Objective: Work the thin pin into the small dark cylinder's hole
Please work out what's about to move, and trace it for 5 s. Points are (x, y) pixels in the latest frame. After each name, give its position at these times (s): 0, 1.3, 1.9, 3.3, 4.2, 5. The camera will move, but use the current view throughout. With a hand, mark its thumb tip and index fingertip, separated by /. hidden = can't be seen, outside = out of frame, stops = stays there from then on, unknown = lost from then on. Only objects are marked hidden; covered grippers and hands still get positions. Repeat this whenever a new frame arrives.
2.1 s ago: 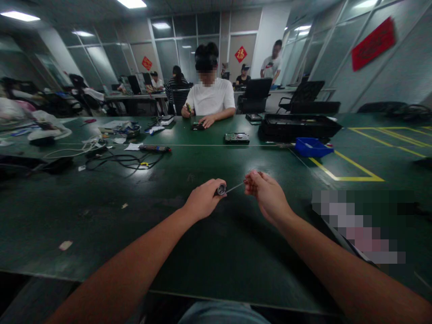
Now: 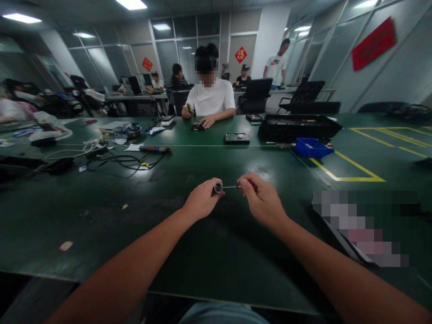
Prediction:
right hand: (241, 181)/(237, 183) (240, 178)/(243, 184) (243, 178)/(244, 174) (243, 179)/(241, 180) stops

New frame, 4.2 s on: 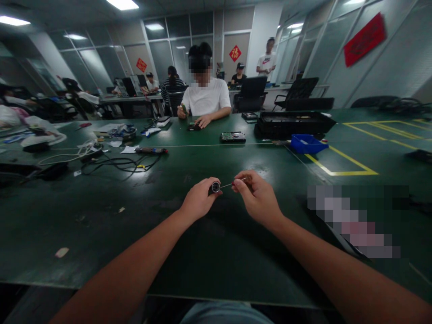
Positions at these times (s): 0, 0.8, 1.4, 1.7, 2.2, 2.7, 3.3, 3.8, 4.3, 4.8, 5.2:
small dark cylinder: (214, 187) (214, 189) (215, 191) (215, 191) (216, 192) (217, 194) (216, 192) (217, 193) stops
small round metal insert: (215, 187) (216, 189) (217, 191) (217, 191) (218, 192) (219, 194) (238, 202) (239, 200) (237, 197) (224, 193) (222, 195)
left hand: (221, 192)/(221, 186) (221, 193)/(220, 189) (221, 195)/(221, 192) (221, 196)/(221, 192) (222, 197)/(222, 192) (222, 198)/(224, 193) (222, 198)/(223, 190) (222, 199)/(223, 191) (222, 199)/(224, 192) (226, 199)/(230, 192) (228, 200)/(232, 192)
right hand: (236, 180)/(235, 179) (237, 180)/(235, 180) (240, 178)/(238, 180) (239, 180)/(238, 180) (242, 177)/(241, 179) (240, 179)/(239, 181) (242, 177)/(239, 180) (235, 206)/(240, 202) (237, 200)/(229, 201) (228, 195)/(220, 194) (227, 193)/(227, 188)

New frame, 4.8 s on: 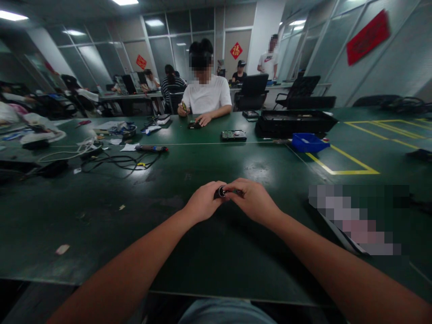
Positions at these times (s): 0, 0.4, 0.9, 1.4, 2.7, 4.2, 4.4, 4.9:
thin metal pin tool with red handle: hidden hidden hidden hidden (237, 178) (239, 178) (238, 179) (231, 185)
small round metal insert: (225, 192) (223, 193) (223, 193) (224, 191) (217, 184) stops
left hand: (227, 197)/(231, 190) (229, 198)/(233, 191) (229, 199)/(232, 192) (229, 198)/(230, 188) (224, 190)/(224, 184) stops
right hand: (229, 193)/(221, 192) (228, 191)/(228, 187) (227, 192)/(228, 188) (237, 179)/(232, 179) (246, 169)/(244, 173) (253, 164)/(247, 170) (246, 169)/(242, 173) (233, 181)/(246, 191)

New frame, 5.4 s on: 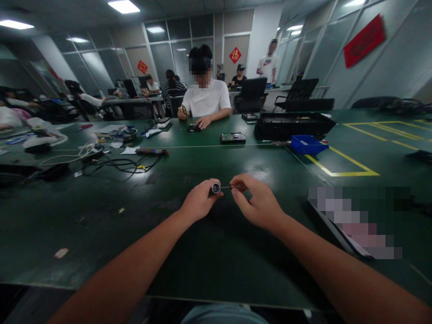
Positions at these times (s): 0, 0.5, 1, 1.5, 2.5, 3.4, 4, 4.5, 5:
small dark cylinder: (214, 188) (216, 191) (216, 191) (219, 197) (213, 190) (213, 191) (214, 188) (217, 192) (218, 193)
small round metal insert: (216, 188) (217, 191) (217, 191) (222, 197) hidden hidden hidden (220, 192) (220, 192)
left hand: (222, 193)/(221, 188) (222, 196)/(223, 189) (223, 196)/(223, 189) (223, 203)/(225, 192) (218, 195)/(216, 190) (218, 196)/(216, 191) (220, 193)/(220, 188) (222, 197)/(227, 190) (224, 198)/(228, 190)
right hand: (234, 189)/(230, 186) (247, 169)/(242, 176) (242, 175)/(240, 178) (237, 181)/(235, 181) (231, 186)/(230, 185) (223, 190)/(221, 186) (222, 191)/(218, 189) (222, 190)/(223, 185) (224, 189)/(225, 187)

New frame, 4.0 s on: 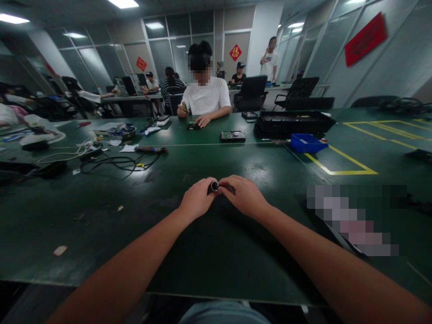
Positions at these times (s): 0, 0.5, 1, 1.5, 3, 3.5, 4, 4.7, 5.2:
thin metal pin tool with red handle: hidden hidden hidden (239, 174) (232, 179) (235, 179) (232, 181) (227, 183) (230, 184)
small round metal insert: hidden (219, 189) (219, 190) (214, 184) (215, 185) (217, 186) (217, 186) (212, 183) (215, 185)
right hand: (222, 188)/(218, 186) (222, 188)/(222, 183) (223, 187)/(224, 185) (233, 177)/(231, 178) (238, 174)/(235, 173) (247, 167)/(242, 172) (237, 174)/(237, 177) (233, 186)/(230, 185) (235, 184)/(229, 173)

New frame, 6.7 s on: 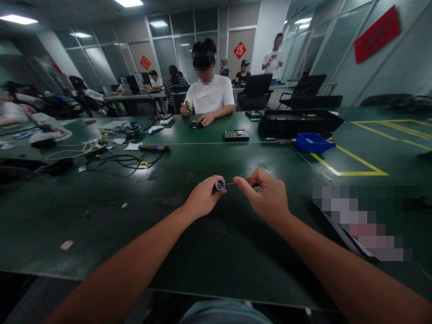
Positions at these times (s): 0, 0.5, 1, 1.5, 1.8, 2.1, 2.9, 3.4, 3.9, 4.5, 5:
thin metal pin tool with red handle: (234, 183) (232, 183) (234, 183) (242, 178) (241, 178) (236, 181) (235, 182) (242, 178) (239, 179) (235, 182) (237, 178)
right hand: (237, 178)/(249, 187) (236, 185)/(237, 183) (240, 181)/(235, 172) (255, 164)/(251, 169) (250, 169)/(247, 172) (239, 176)/(246, 181) (241, 178)/(237, 174) (256, 163)/(249, 170) (248, 170)/(245, 173) (238, 179)/(242, 181) (247, 169)/(243, 172)

